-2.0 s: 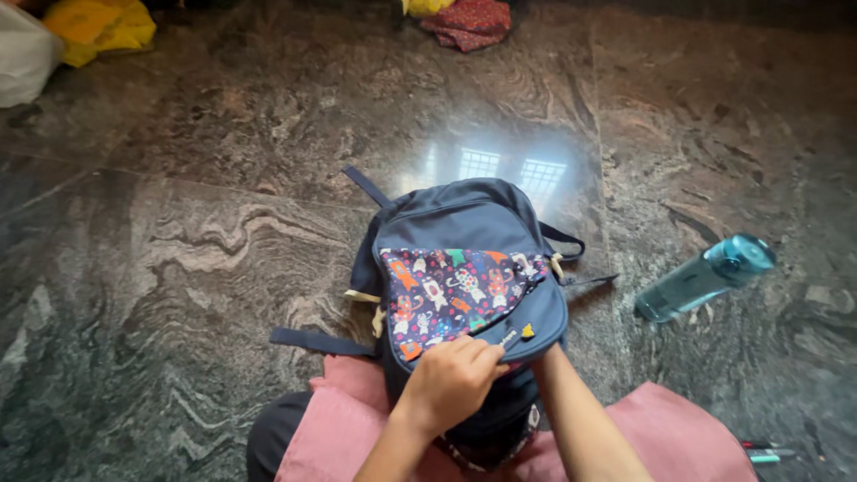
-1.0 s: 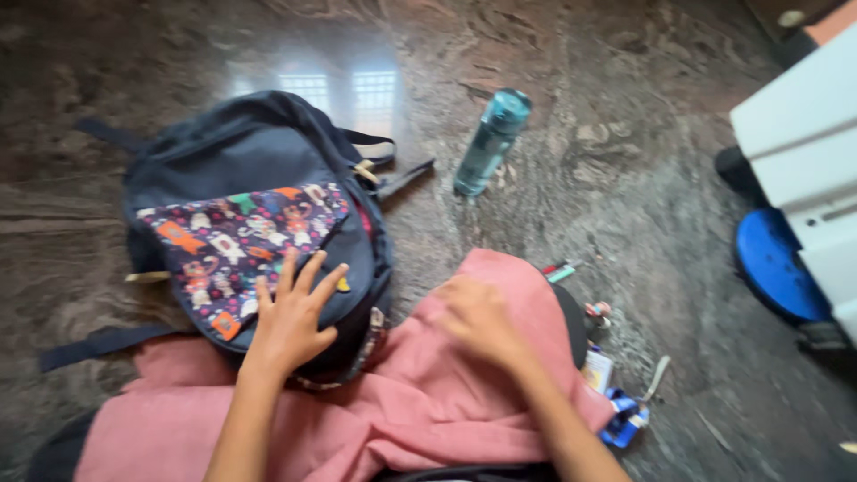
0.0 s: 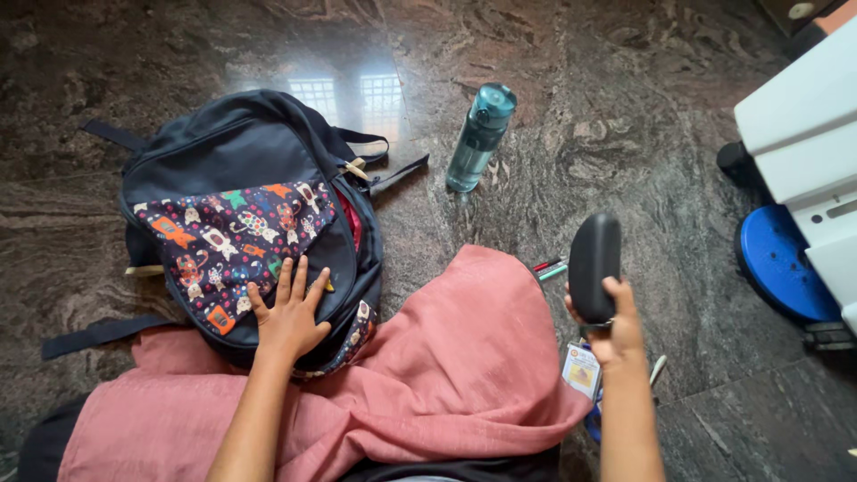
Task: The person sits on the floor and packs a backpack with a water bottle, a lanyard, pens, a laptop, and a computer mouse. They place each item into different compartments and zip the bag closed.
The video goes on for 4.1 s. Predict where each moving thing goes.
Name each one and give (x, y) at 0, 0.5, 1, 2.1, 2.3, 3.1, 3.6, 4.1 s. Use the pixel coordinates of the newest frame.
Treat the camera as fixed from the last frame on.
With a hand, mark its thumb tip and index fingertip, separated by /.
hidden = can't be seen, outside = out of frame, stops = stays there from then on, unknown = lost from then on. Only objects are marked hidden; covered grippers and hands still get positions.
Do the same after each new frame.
navy backpack with patterned pocket: (252, 230) (252, 230) (252, 230) (244, 247) (243, 245) (250, 220) stops
black oval case: (595, 268) (408, 294) (327, 370) (321, 271) (302, 231) hidden hidden hidden
left hand: (324, 326)/(324, 270) (339, 300)/(383, 266) (304, 301)/(353, 290) (164, 214)/(164, 221) (206, 229)/(202, 235) (324, 326)/(315, 266) stops
right hand: (608, 279)/(599, 269) (443, 297)/(413, 299) (344, 341)/(328, 289) (330, 284)/(345, 262) (294, 243)/(313, 227) (589, 284)/(601, 269) (554, 283)/(563, 258) (582, 303)/(589, 294)

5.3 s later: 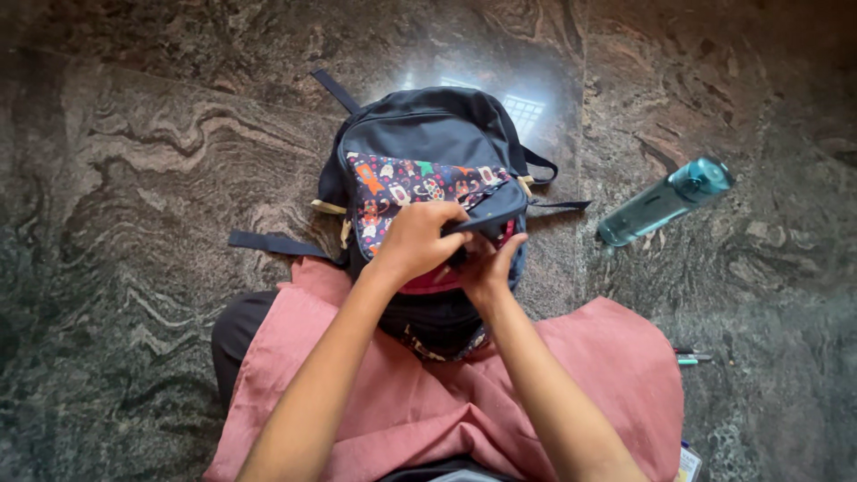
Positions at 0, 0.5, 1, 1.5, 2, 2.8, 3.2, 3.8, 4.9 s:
left hand: (467, 235)/(465, 223) (357, 239)/(353, 202) (356, 233)/(349, 199) (357, 232)/(352, 229) (350, 245)/(351, 250) (357, 246)/(360, 252) (363, 262)/(367, 270) (416, 334)/(417, 339) (420, 296)/(409, 325)
right hand: (524, 238)/(465, 230) (438, 321)/(446, 288) (407, 331)/(414, 288) (423, 330)/(414, 296) (417, 323)/(406, 294) (369, 221)/(370, 221) (371, 220)/(369, 221) (369, 217)/(360, 213) (422, 314)/(421, 323)

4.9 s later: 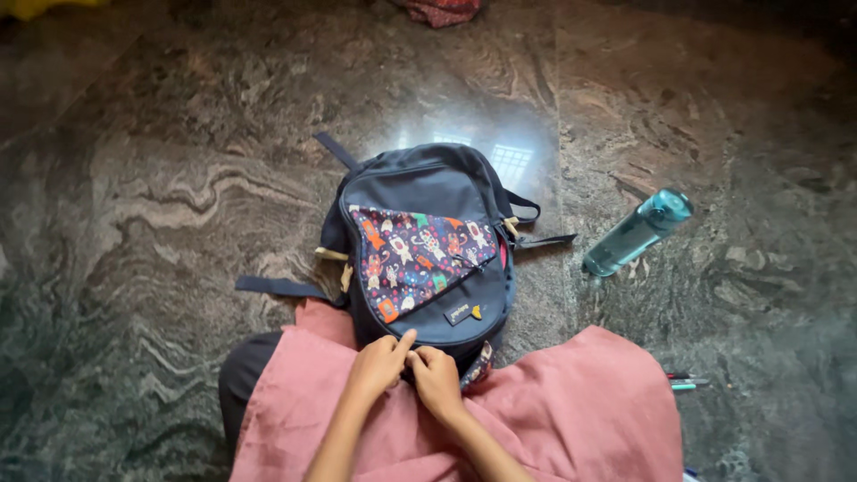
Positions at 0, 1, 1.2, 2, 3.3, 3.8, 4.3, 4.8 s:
navy backpack with patterned pocket: (422, 252) (420, 253) (429, 252) (461, 243) (434, 239) stops
teal water bottle: (636, 234) (636, 234) (636, 234) (636, 234) (636, 234) (636, 234) (633, 246) (654, 280)
left hand: (410, 336)/(399, 365) (389, 322)/(387, 348) (394, 323)/(392, 350) (500, 340)/(493, 326) (472, 328)/(472, 329) (474, 333)/(473, 328) (468, 334)/(469, 330) (474, 328)/(474, 326)
right hand: (411, 353)/(411, 362) (489, 341)/(490, 344) (501, 332)/(512, 337) (512, 342)/(516, 346) (507, 234)/(509, 229) (647, 225)/(653, 242) (637, 243)/(658, 210) (674, 296)/(703, 288)

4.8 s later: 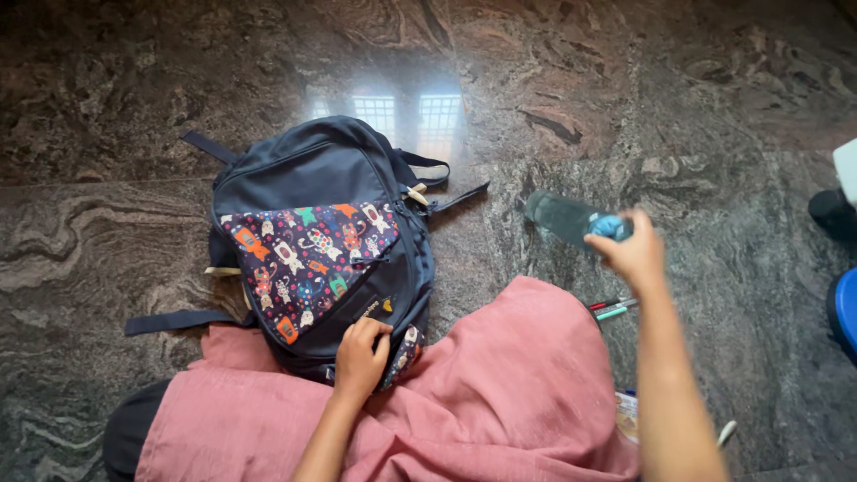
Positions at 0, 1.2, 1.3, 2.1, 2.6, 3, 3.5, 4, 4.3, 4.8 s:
teal water bottle: (578, 221) (502, 219) (498, 221) (454, 223) (440, 227) (420, 220) (421, 211) (426, 213) (436, 209) (436, 209)
left hand: (386, 333)/(387, 329) (410, 191)/(411, 191) (410, 194)/(407, 180) (413, 167)/(412, 174) (429, 179)/(424, 183) (424, 194)/(419, 194) (427, 179)/(424, 181) (393, 233)/(394, 198) (353, 296)/(338, 250) (346, 306)/(326, 261)
right hand: (590, 241)/(618, 224) (545, 227)/(545, 228) (543, 229)/(543, 229) (488, 246)/(498, 233) (456, 246)/(468, 233) (414, 223)/(440, 194) (418, 214)/(433, 206) (424, 247)/(448, 213) (437, 248)/(453, 226) (486, 342)/(487, 322)

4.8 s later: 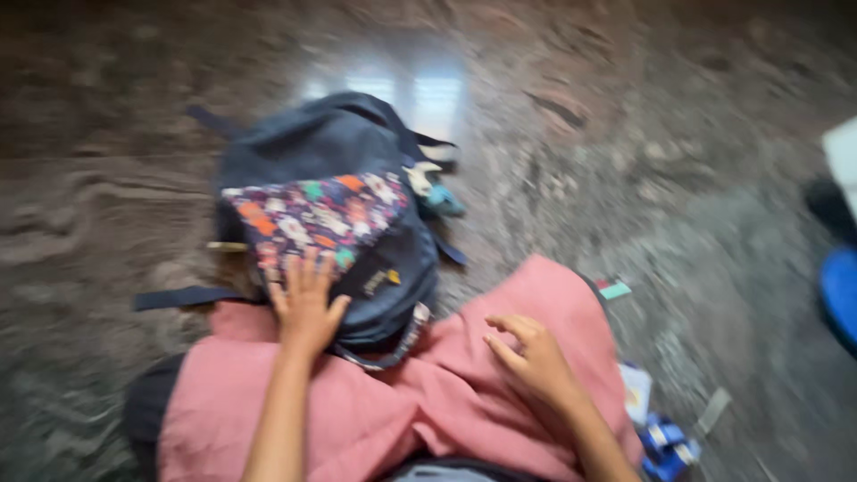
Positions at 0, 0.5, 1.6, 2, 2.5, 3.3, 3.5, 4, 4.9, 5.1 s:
ID badge with blue lanyard: (647, 414) (647, 414) (664, 362) (492, 363) (434, 330) (452, 365) (435, 339) (431, 351) (442, 334) (459, 320)
left hand: (347, 300)/(328, 254) (356, 301)/(336, 255) (377, 302)/(364, 273) (480, 335)/(507, 298) (439, 318)/(420, 315) (434, 338)/(434, 346) (401, 313)/(402, 318) (433, 338)/(420, 334) (450, 329)/(420, 306) (471, 332)/(442, 269)
right hand: (490, 340)/(490, 320) (584, 329)/(581, 315) (660, 350)/(679, 328) (502, 322)/(485, 319) (471, 314)/(432, 326) (453, 294)/(456, 301) (421, 344)/(419, 353) (430, 349)/(424, 360) (455, 316)/(431, 314) (459, 285)/(447, 287)

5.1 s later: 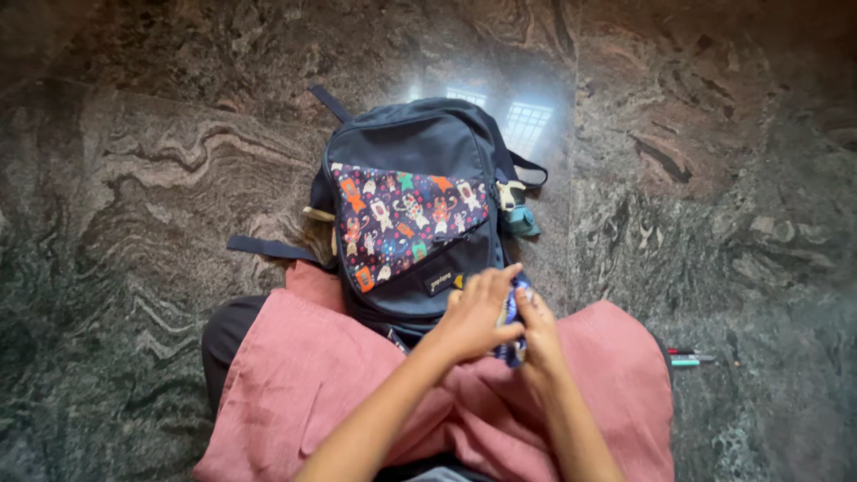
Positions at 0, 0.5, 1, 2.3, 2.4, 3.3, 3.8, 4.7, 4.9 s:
navy backpack with patterned pocket: (411, 220) (407, 227) (413, 225) (401, 211) (400, 214) (381, 212) (376, 203) (395, 214) (408, 216)
ID badge with blue lanyard: (514, 321) (517, 282) hidden (442, 260) (450, 262) hidden hidden hidden hidden
left hand: (525, 334)/(512, 268) (458, 248)/(444, 250) (457, 259)/(447, 268) (416, 234)/(410, 237) (418, 236)/(412, 237) (409, 236)/(406, 236) (404, 229)/(402, 224) (391, 213)/(392, 213) (402, 221)/(402, 222)
right hand: (522, 289)/(510, 288) (515, 284)/(528, 281) (491, 262)/(462, 227) (447, 231)/(444, 232) (451, 224)/(446, 221) (449, 206)/(449, 205) (447, 206)/(448, 205) (419, 265)/(425, 238) (470, 308)/(461, 289)

